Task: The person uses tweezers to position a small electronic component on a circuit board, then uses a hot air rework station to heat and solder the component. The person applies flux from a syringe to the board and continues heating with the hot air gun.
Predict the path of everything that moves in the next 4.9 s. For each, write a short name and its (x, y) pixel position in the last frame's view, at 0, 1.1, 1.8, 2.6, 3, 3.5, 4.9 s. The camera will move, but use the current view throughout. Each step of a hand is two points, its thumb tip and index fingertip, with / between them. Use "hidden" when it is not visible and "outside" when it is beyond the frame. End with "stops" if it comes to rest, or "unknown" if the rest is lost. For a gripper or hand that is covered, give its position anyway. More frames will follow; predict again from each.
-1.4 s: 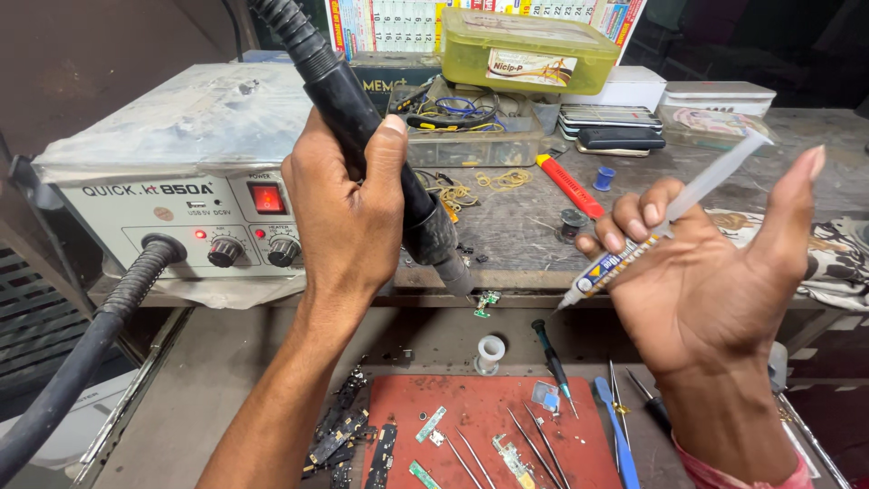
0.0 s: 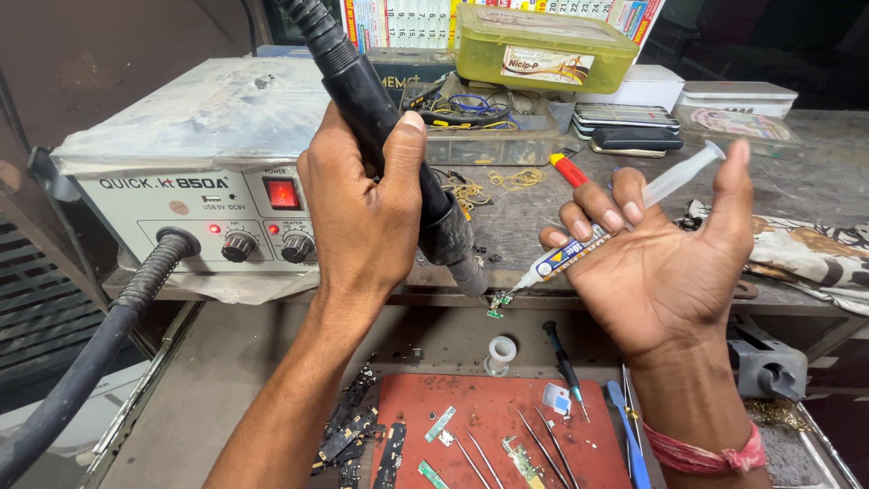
flux syringe with blue and white label: (607, 228) (611, 240) (611, 246) (614, 245) (615, 249) (606, 247) (683, 232)
right hand: (761, 148)/(648, 222) (734, 178)/(650, 224) (690, 218)/(639, 229) (768, 190)/(654, 234) (780, 189)/(655, 248) (757, 193)/(641, 254) (866, 192)/(733, 247)

